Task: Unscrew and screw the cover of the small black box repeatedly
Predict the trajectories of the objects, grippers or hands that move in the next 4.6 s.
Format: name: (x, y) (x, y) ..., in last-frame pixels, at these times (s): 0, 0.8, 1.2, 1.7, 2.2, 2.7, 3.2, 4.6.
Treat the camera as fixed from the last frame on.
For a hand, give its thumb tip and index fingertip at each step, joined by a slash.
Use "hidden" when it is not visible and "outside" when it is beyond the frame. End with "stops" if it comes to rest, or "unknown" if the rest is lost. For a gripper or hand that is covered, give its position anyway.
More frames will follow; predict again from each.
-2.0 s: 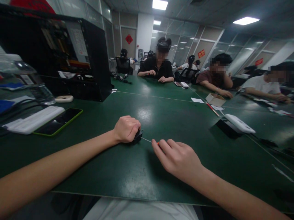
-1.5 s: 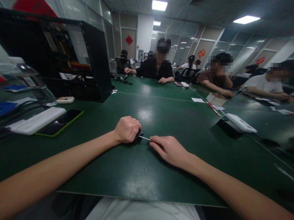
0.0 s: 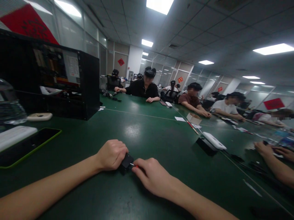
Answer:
orange and black screwdriver: (135, 166) (136, 162) (137, 161) (138, 156) (139, 155) (133, 155) (138, 160) (131, 183)
small black box with circuit board: (126, 166) (127, 166) (128, 166) (126, 163) (125, 164) (125, 165) (126, 164) (233, 167)
flat black box cover: (127, 160) (127, 161) (129, 161) (126, 157) (126, 158) (126, 159) (126, 157) (136, 157)
left hand: (126, 151)/(126, 156) (127, 150)/(127, 155) (128, 150)/(129, 156) (124, 136)/(129, 148) (121, 132)/(128, 150) (122, 134)/(128, 152) (121, 165)/(128, 153) (137, 166)/(141, 153)
right hand: (134, 169)/(134, 172) (137, 166)/(139, 168) (138, 163)/(140, 163) (139, 161)/(136, 158) (144, 159)/(140, 156) (140, 160)/(134, 156) (139, 162)/(133, 159) (227, 163)/(230, 162)

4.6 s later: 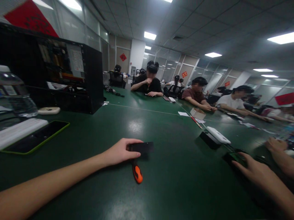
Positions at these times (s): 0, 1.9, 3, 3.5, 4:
small black box with circuit board: (238, 159) (236, 164) (236, 164) (231, 159) (229, 156)
flat black box cover: (141, 147) (239, 157) (235, 155) (232, 154) hidden
left hand: (141, 156)/(145, 144) (141, 167)/(144, 170) stops
right hand: (231, 156)/(235, 155) (240, 160)/(236, 157) (237, 163)/(228, 153) (227, 155)/(235, 160) (223, 156)/(227, 156)

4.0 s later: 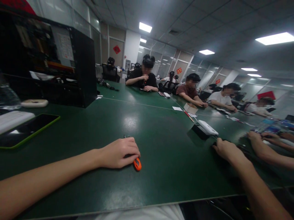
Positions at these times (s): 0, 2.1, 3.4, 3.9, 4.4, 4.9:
orange and black screwdriver: (136, 161) (138, 158) (140, 136) (162, 127) (150, 131) (153, 127)
small black box with circuit board: (217, 145) hidden (226, 150) hidden hidden hidden
small black box with circuit board: (200, 133) (202, 135) (143, 154) (141, 151) stops
flat black box cover: (202, 128) (204, 130) (144, 148) (141, 146) stops
left hand: (138, 157)/(140, 160) (133, 156)/(142, 157) (134, 144)/(139, 135) (138, 155)/(143, 144) (138, 155)/(141, 145) (138, 155)/(140, 145)
right hand: (211, 146)/(215, 146) (207, 134)/(209, 139) (143, 137)/(140, 136) (162, 125)/(163, 127) (152, 126)/(152, 128) (155, 122)/(155, 124)

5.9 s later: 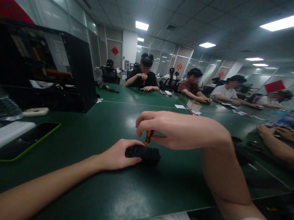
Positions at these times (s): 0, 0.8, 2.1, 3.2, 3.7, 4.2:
orange and black screwdriver: (149, 136) (162, 130) (156, 128) hidden hidden hidden
left hand: (141, 160)/(145, 147) (144, 158)/(148, 148) (144, 157)/(149, 148) (151, 162)/(153, 152) stops
right hand: (151, 139)/(139, 139) (165, 129)/(160, 131) (161, 128)/(153, 130) unknown

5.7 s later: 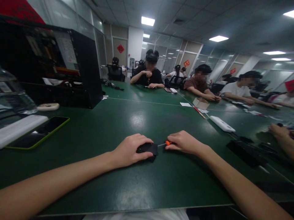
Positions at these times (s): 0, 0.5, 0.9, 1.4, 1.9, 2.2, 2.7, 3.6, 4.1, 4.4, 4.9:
orange and black screwdriver: (168, 143) (160, 146) (160, 143) (156, 142) (157, 142) (157, 140) (158, 136) (142, 159) stops
small black box with circuit board: (148, 152) (148, 151) (144, 150) (145, 151) (146, 151) (146, 150) (145, 150) (172, 117) (214, 126) (218, 132) (218, 132)
flat black box cover: (148, 147) (147, 146) (144, 145) (145, 145) (145, 146) (146, 144) (139, 123) (136, 125) (146, 136) (148, 141) (199, 112)
left hand: (152, 155)/(154, 145) (151, 153)/(153, 143) (140, 152)/(143, 142) (140, 152)/(143, 141) (141, 153)/(144, 141) (142, 149)/(144, 141) (133, 122)/(135, 135) (137, 129)/(136, 127) (143, 139)/(143, 139) (143, 142)/(140, 145) (143, 140)/(145, 140)
right hand: (165, 149)/(170, 146) (159, 151)/(155, 146) (160, 145)/(157, 141) (157, 146)/(151, 144) (157, 143)/(152, 140) (158, 143)/(152, 140) (160, 138)/(156, 133) (170, 115)/(169, 105) (204, 117)/(206, 116) (154, 129)/(148, 129) (195, 115)/(193, 112)

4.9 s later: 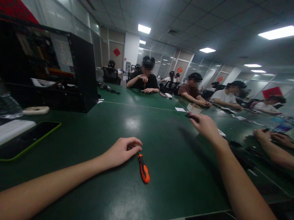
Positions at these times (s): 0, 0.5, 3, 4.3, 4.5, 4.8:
orange and black screwdriver: (143, 167) (143, 167) (148, 166) (154, 136) (169, 135) (168, 134)
small black box with circuit board: (241, 157) (241, 157) (241, 157) (147, 154) stops
flat black box cover: (241, 152) (241, 152) (241, 152) (147, 149) stops
flat black box cover: (194, 118) (212, 131) (212, 133) hidden hidden hidden
left hand: (141, 147)/(143, 146) (140, 147)/(142, 149) (141, 161)/(145, 161) (143, 153)/(145, 140) (143, 156)/(146, 145) (143, 157)/(146, 146)
right hand: (190, 121)/(188, 118) (209, 131)/(212, 130) (225, 135)/(229, 139) (153, 140)/(151, 139) (170, 136)/(167, 137) (168, 134)/(165, 135)

